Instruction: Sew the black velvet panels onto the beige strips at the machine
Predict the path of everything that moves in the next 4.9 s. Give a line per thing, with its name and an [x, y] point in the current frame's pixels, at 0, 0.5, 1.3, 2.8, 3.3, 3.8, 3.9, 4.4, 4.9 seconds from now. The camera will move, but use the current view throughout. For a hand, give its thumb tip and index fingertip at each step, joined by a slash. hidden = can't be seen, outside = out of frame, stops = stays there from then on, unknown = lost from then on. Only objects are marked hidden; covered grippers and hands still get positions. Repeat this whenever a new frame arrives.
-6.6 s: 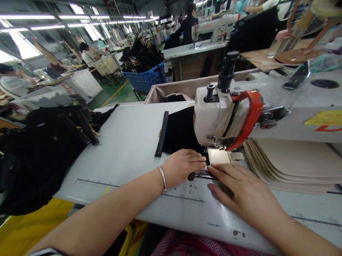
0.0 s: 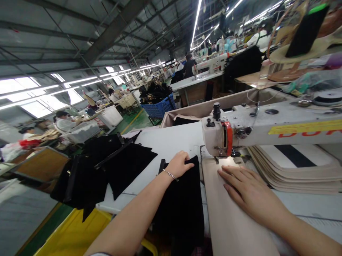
black velvet zippered panel: [182, 199] [191, 203] [210, 210] [204, 206] [206, 207] [200, 180] [199, 178] [197, 159] [195, 147]
beige strip: [231, 210] [233, 214] [249, 211] [246, 214] [244, 207] [237, 188] [237, 186] [232, 174] [229, 166]

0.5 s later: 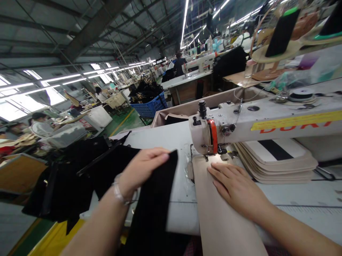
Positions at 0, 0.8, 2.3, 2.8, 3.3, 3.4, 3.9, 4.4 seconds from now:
black velvet zippered panel: [182, 203] [200, 208] [194, 206] [196, 206] [190, 180] [189, 177] [187, 158] [184, 146]
beige strip: [222, 210] [236, 206] [234, 209] [231, 202] [225, 184] [225, 182] [221, 170] [217, 163]

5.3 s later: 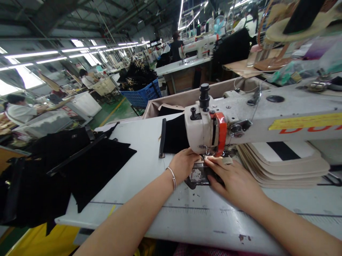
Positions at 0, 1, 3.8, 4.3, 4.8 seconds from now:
black velvet zippered panel: [96, 169] [96, 169] [96, 169] [93, 165] [93, 154]
beige strip: [282, 154] [282, 154] [219, 207] [212, 197] [215, 202]
right hand: [213, 177]/[207, 162] [220, 181]/[209, 174] unknown

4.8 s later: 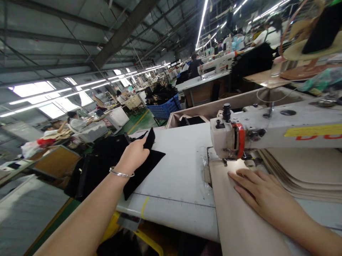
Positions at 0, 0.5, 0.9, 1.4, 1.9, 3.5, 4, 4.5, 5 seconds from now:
black velvet zippered panel: [136, 153] [202, 207] [230, 228] [223, 212] [216, 205] [214, 205] [218, 205] [210, 181] [205, 164]
beige strip: [240, 210] [247, 225] [275, 242] [266, 232] [261, 227] [256, 211] [256, 212] [249, 195] [244, 182]
left hand: [147, 151]/[151, 142] [214, 174]/[207, 168] [222, 171]/[221, 168] [221, 168]/[220, 169] [221, 167]/[221, 167] outside [237, 219]/[245, 202] [243, 242]/[247, 223] [227, 206]/[237, 205]
right hand: [238, 192]/[231, 177] [238, 186]/[232, 176] [237, 186]/[230, 173] [236, 185]/[230, 170] [234, 187]/[229, 170] unknown

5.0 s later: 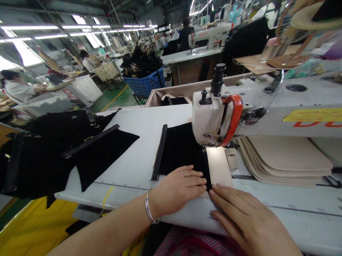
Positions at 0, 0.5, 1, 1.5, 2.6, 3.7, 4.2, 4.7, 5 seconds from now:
black velvet zippered panel: [181, 151] [180, 138] [179, 126] [178, 124] hidden hidden hidden hidden hidden
beige strip: [219, 168] [217, 158] [214, 151] [214, 151] hidden hidden hidden hidden hidden
beige strip: [289, 153] [289, 153] [289, 153] [289, 153] [296, 156] [224, 214] [213, 196] [209, 194] [212, 195]
left hand: [199, 193]/[209, 192] [197, 171]/[206, 169] [197, 152]/[202, 153] [196, 150]/[202, 151] unknown
right hand: [220, 214]/[211, 194] [214, 190]/[209, 173] [209, 173]/[207, 158] [209, 172]/[207, 156] [252, 172]/[254, 149] unknown

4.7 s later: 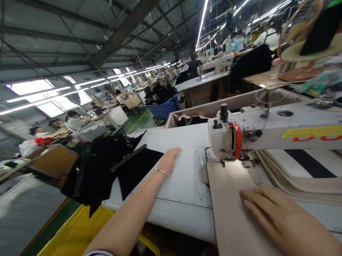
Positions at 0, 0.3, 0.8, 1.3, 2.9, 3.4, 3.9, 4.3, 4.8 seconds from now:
black velvet zippered panel: [135, 169] [137, 170] [158, 212] [218, 218] [208, 206] [211, 209] [204, 183] [204, 170] [202, 156]
beige strip: [235, 210] [239, 212] [241, 221] [266, 232] [251, 209] [253, 213] [246, 195] [243, 186] [239, 175]
left hand: [177, 158]/[184, 154] [160, 159]/[159, 159] [150, 149]/[151, 145] [221, 170]/[222, 171] outside [232, 217]/[239, 197] [237, 234]/[243, 220] [226, 217]/[237, 214] [223, 189]/[231, 187]
right hand: [245, 205]/[238, 192] [231, 190]/[223, 174] [233, 188]/[227, 175] [233, 188]/[228, 172] outside unknown

